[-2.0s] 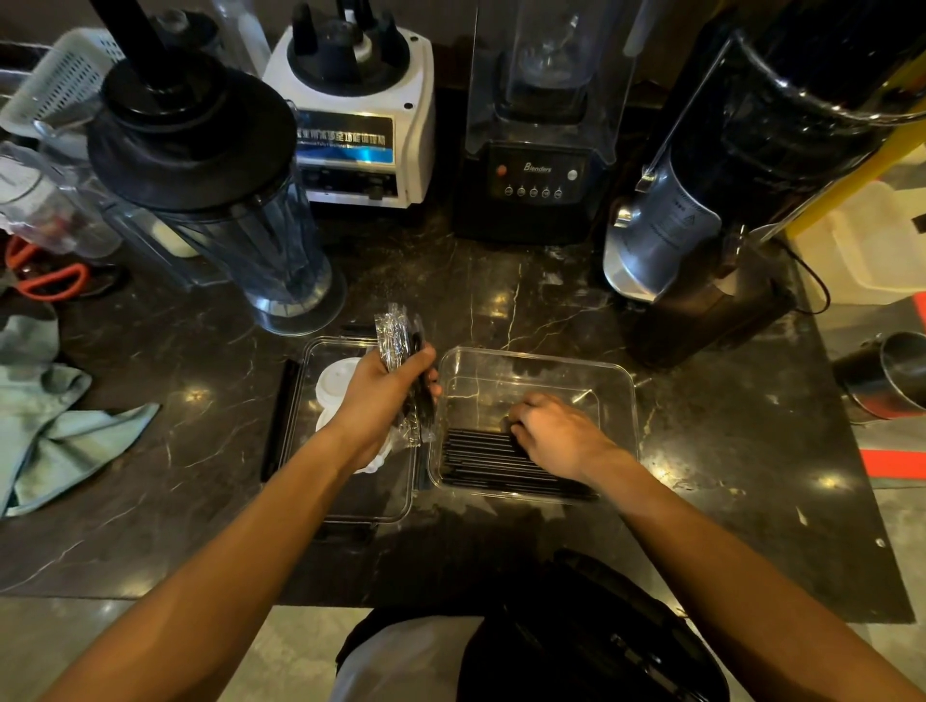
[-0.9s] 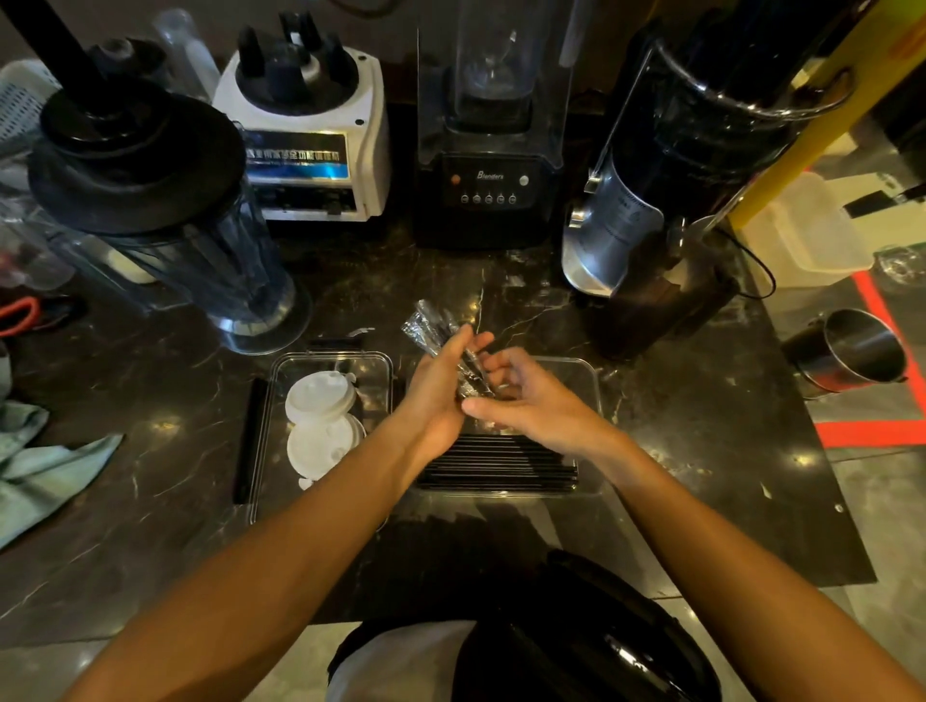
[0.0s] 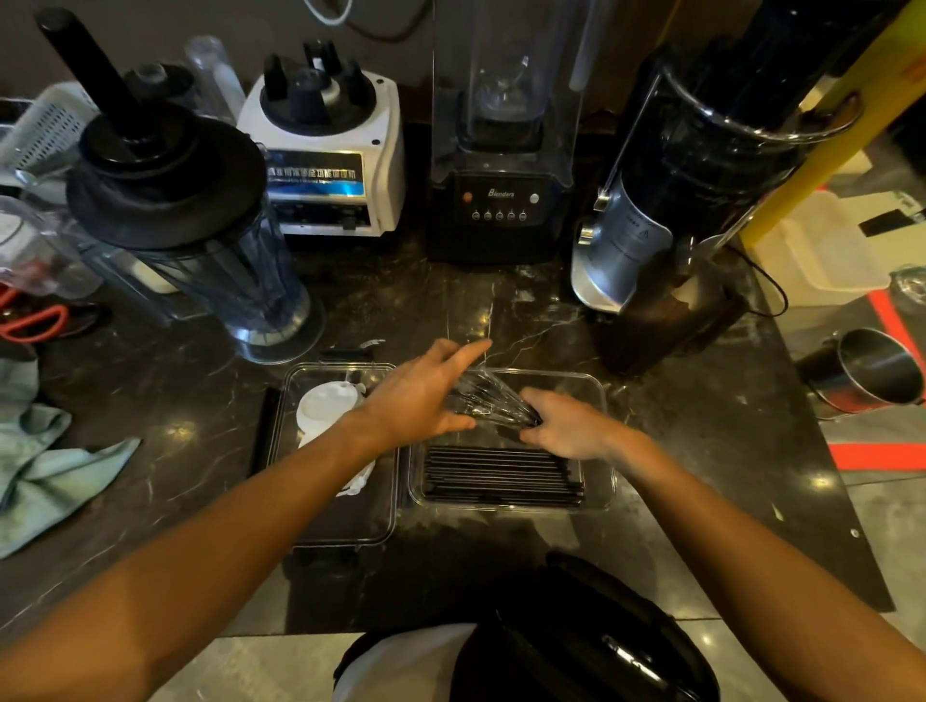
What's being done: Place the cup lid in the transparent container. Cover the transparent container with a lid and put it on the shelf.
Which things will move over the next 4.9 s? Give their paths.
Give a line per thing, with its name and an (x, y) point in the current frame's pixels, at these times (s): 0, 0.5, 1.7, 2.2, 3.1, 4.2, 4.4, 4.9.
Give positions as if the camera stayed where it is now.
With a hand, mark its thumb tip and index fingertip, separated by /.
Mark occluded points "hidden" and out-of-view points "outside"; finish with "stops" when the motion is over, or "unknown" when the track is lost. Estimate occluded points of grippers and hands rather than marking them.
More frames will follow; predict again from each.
bundle of plastic-wrapped straws: (489, 395) (499, 408) (499, 420) (497, 418) (476, 418) stops
stack of white cup lids: (328, 415) (328, 415) (328, 415) (328, 415) (329, 438) (326, 456) (329, 457) (315, 439)
left hand: (471, 423)/(487, 347) (489, 424)/(500, 389) (465, 420)/(471, 407) (466, 401)/(470, 392) (317, 414)/(292, 393) (306, 449)/(310, 453) (314, 460)/(315, 457) (311, 458)/(302, 445)
right hand: (512, 437)/(512, 424) (520, 431)/(514, 425) (527, 427)/(525, 411) (524, 414)/(523, 411) (346, 389)/(353, 363) (352, 430)/(360, 433) (350, 436)/(358, 431) (340, 455)/(343, 406)

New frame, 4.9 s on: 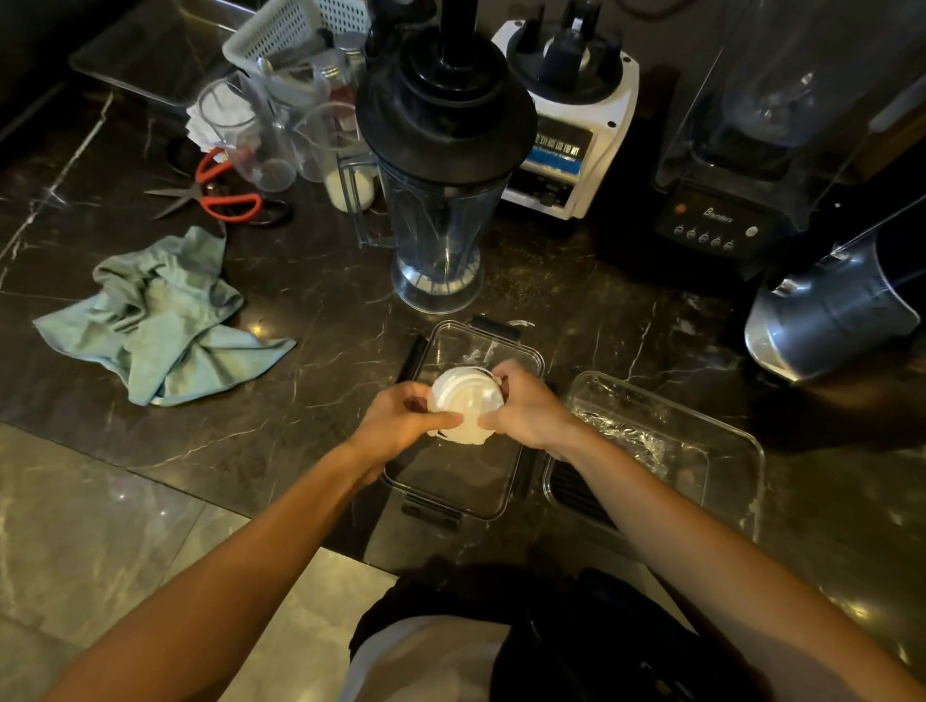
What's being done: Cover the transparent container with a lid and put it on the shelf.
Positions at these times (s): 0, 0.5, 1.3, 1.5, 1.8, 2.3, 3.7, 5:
stack of white cup lids: (466, 402) (465, 390) (498, 385) (513, 383) (563, 379) (694, 386) (684, 460) (690, 472)
left hand: (458, 419)/(445, 402) (477, 392)/(476, 384) (479, 362)/(496, 361) (503, 351)/(516, 352) (563, 336)/(585, 352) (714, 366)/(725, 376) (680, 456)/(670, 458) (620, 466)/(623, 441)
right hand: (479, 425)/(488, 377) (453, 439)/(478, 352) (485, 414)/(501, 343) (494, 411)/(515, 342) (544, 373)/(562, 332) (736, 389)/(727, 367) (707, 483)/(732, 457) (707, 493)/(712, 471)

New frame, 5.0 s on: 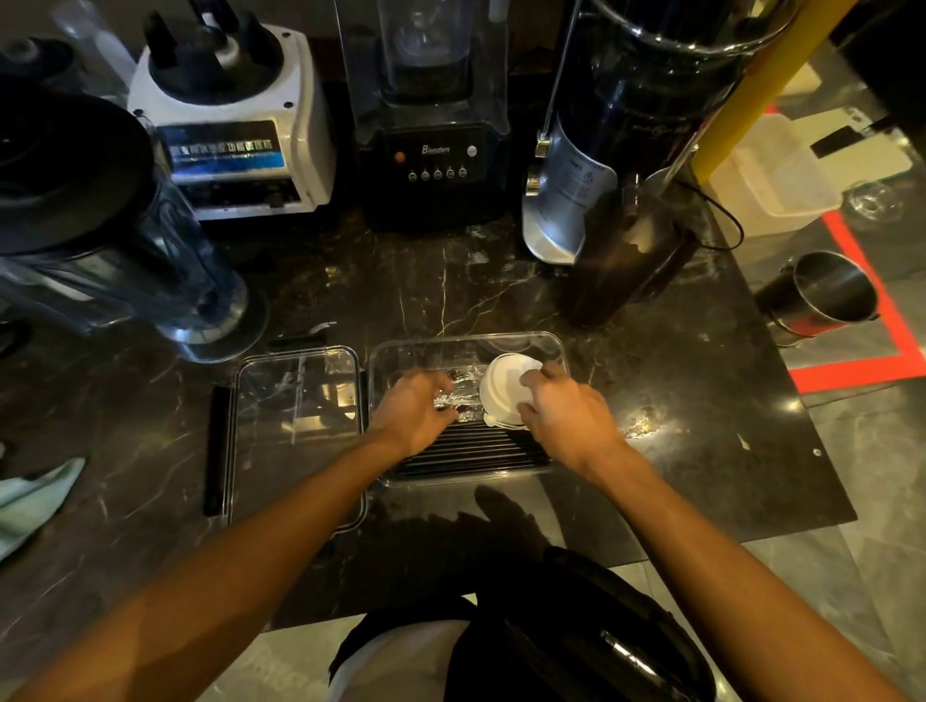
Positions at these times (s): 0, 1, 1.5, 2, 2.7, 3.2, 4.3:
bundle of plastic-wrapped straws: (460, 392) (442, 395) stops
clear container lid with black clips: (292, 437) (300, 448) (311, 441) (296, 444) (291, 360) (451, 318) (478, 405)
left hand: (456, 415)/(452, 391) (269, 396)/(267, 388) (228, 460)/(210, 453) (189, 457)/(205, 466) (236, 328)/(248, 331) (365, 282)/(352, 266) (381, 389)/(377, 394)
right hand: (524, 402)/(527, 379) (319, 368)/(326, 345) (271, 465)/(271, 428) (285, 505)/(283, 446) (354, 450)/(340, 409) (569, 298)/(548, 326) (569, 364)/(575, 390)

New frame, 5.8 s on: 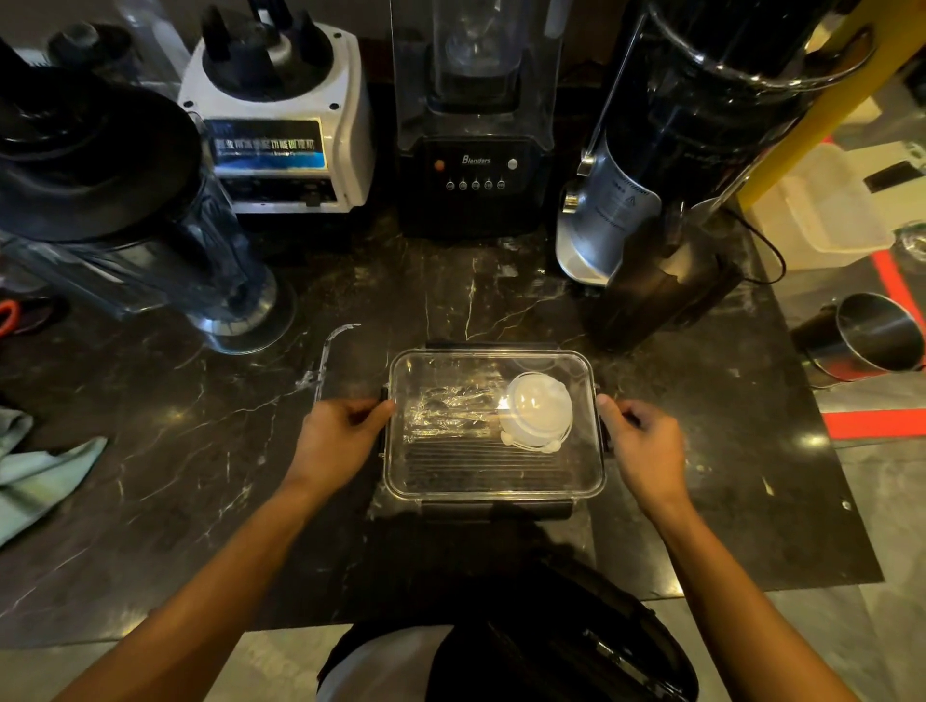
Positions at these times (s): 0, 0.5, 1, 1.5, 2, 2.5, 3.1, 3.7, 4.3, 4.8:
bundle of plastic-wrapped straws: (460, 410) (457, 396) (458, 389) (458, 389) (458, 389) (458, 389) (446, 379) (439, 371) (475, 290) hidden
stack of white cup lids: (537, 411) (532, 396) (520, 375) (520, 375) (520, 375) (520, 375) (520, 376) (522, 369) (636, 272) hidden
clear container lid with black clips: (495, 424) (492, 407) (479, 392) (479, 392) (480, 393) (482, 391) (482, 388) (479, 369) (557, 244) hidden
transparent rectangular container: (495, 431) (492, 414) (479, 400) (479, 400) (479, 400) (482, 397) (482, 394) (479, 381) (561, 297) hidden
left hand: (392, 405)/(399, 409) (395, 386)/(396, 403) (476, 360)/(470, 318) (483, 364)/(466, 305) (488, 361)/(467, 310) (437, 371)/(397, 322) (406, 423)/(410, 412) (397, 404)/(403, 391) (383, 339)/(405, 311) unknown
right hand: (600, 398)/(595, 421) (589, 375)/(584, 403) (501, 473)/(526, 388) (512, 469)/(527, 390) (514, 468)/(531, 397) (537, 431)/(567, 386) (557, 409)/(551, 399) (565, 409)/(561, 391) (732, 288)/(680, 282) unknown

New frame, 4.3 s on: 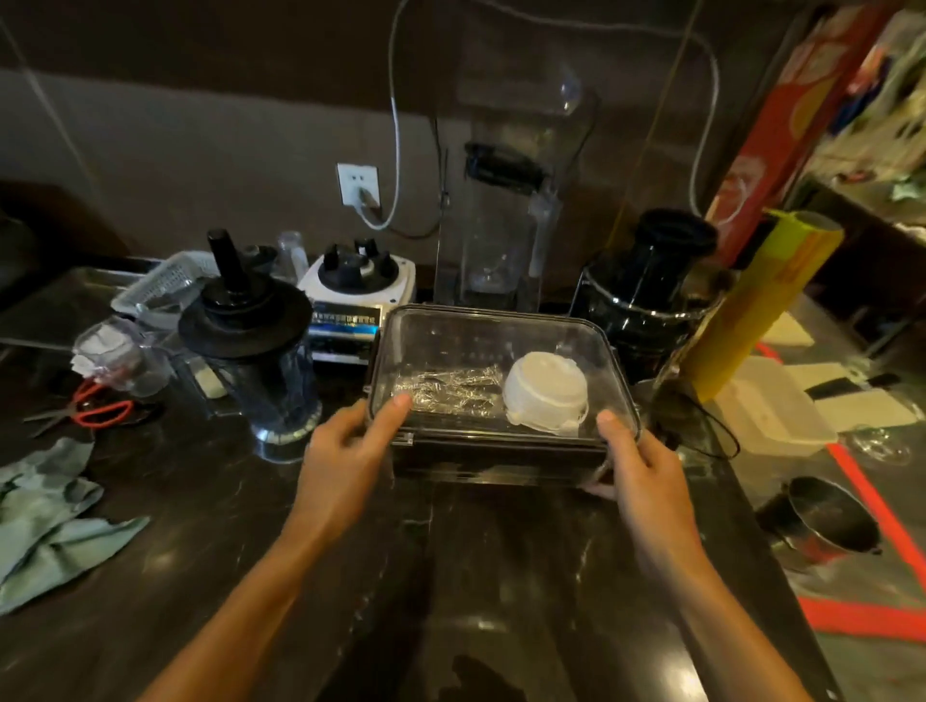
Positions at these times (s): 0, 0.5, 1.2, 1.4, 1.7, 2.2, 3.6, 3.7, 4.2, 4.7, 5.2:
bundle of plastic-wrapped straws: (454, 392) (526, 248) hidden hidden hidden hidden hidden hidden hidden hidden hidden
stack of white cup lids: (546, 392) (660, 245) outside outside outside outside outside outside outside outside outside
clear container lid with black clips: (501, 372) (599, 205) outside outside outside outside outside outside outside outside outside
transparent rectangular container: (501, 400) (600, 269) outside outside outside outside outside outside outside outside outside
left hand: (400, 400)/(414, 402) (448, 210)/(462, 262) outside outside outside outside outside outside outside outside outside
right hand: (606, 409)/(583, 407) (764, 250)/(684, 309) outside/(867, 19) outside outside outside outside outside outside outside outside

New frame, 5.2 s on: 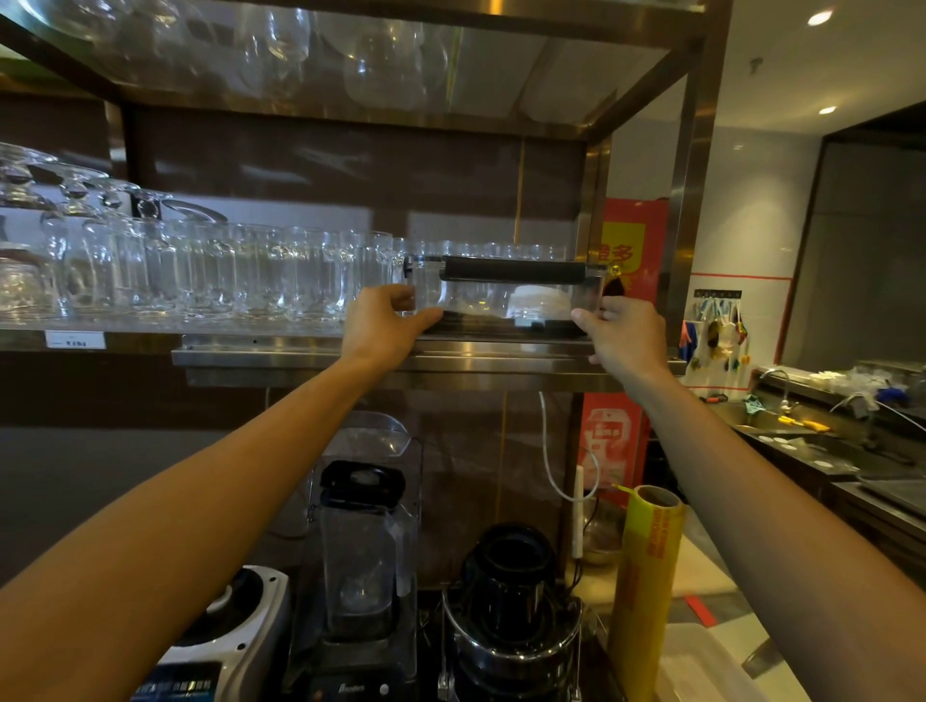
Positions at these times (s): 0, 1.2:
right hand: (579, 307)/(583, 301) (564, 319)/(576, 309)

